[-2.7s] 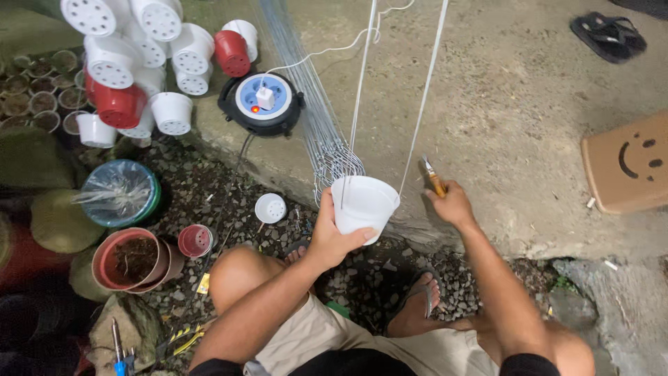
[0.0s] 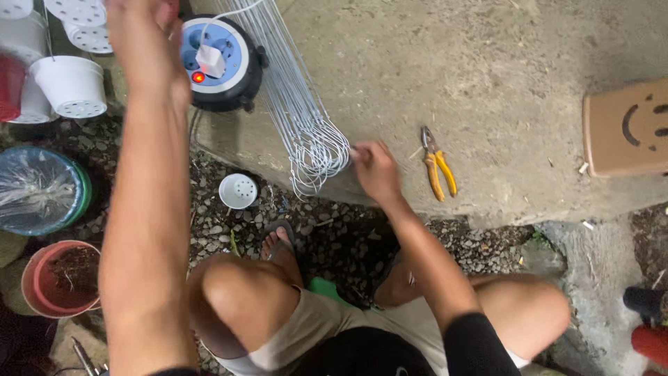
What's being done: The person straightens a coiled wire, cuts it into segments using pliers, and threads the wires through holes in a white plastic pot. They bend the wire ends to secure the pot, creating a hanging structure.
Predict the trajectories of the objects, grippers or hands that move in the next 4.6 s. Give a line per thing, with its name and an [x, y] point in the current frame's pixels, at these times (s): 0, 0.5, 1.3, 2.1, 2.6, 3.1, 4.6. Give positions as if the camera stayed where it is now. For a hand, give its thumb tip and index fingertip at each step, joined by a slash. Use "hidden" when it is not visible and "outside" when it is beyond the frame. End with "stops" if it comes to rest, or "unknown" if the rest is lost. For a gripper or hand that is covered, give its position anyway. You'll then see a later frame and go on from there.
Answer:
hooked three-strand wire hanger: hidden hidden hidden [299, 138] [361, 197] [444, 286] [623, 313]
left hand: outside [265, 163]/[267, 152] [294, 164]/[282, 149] [332, 203]/[327, 200] [321, 197]/[322, 193] [316, 184]/[316, 179] outside
right hand: [347, 149]/[356, 143] [312, 151]/[321, 153] [326, 164]/[328, 166] [344, 184]/[342, 181] [449, 295]/[449, 292] outside outside

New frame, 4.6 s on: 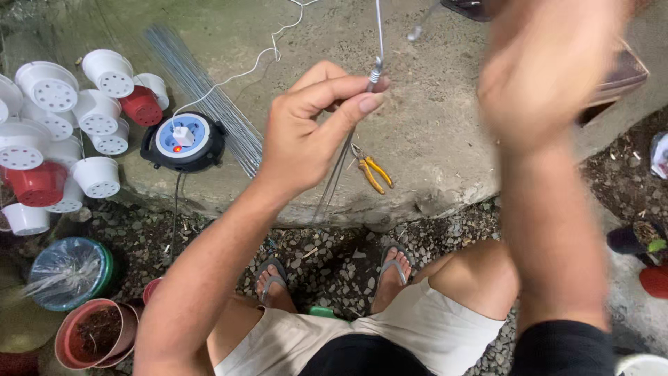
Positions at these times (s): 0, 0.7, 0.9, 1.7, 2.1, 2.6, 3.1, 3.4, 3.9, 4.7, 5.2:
hooked three-strand wire hanger: [353, 131] [310, 154] [302, 157] [284, 167] [276, 155] [287, 167] [286, 174] [276, 176] [271, 163] [261, 165] [251, 162]
left hand: [371, 106]/[380, 87] [298, 128]/[296, 102] [286, 126]/[291, 103] [284, 142]/[279, 116] [271, 125]/[266, 105] [277, 139]/[279, 111] [281, 146]/[283, 120] [273, 148]/[272, 112] [277, 139]/[274, 110] [246, 131]/[249, 106] [229, 116]/[230, 94]
right hand: [498, 57]/[498, 14] [325, 183]/[318, 182] [317, 187]/[314, 185] [302, 191]/[305, 187] [299, 181]/[302, 180] [309, 181]/[308, 177] [295, 202]/[304, 196] [292, 202]/[300, 196] [299, 198]/[310, 187] [287, 205]/[290, 201] [292, 226]/[294, 222]

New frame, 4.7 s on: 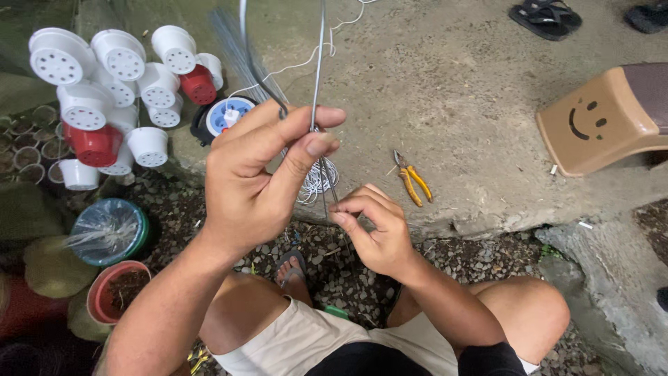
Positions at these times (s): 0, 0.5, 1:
hooked three-strand wire hanger: [323, 172] [311, 167] [340, 137]
left hand: [322, 140]/[330, 115] [309, 123]/[315, 101] [323, 64]/[339, 51]
right hand: [336, 213]/[339, 211] [334, 234]/[337, 230] [370, 286]/[361, 279]

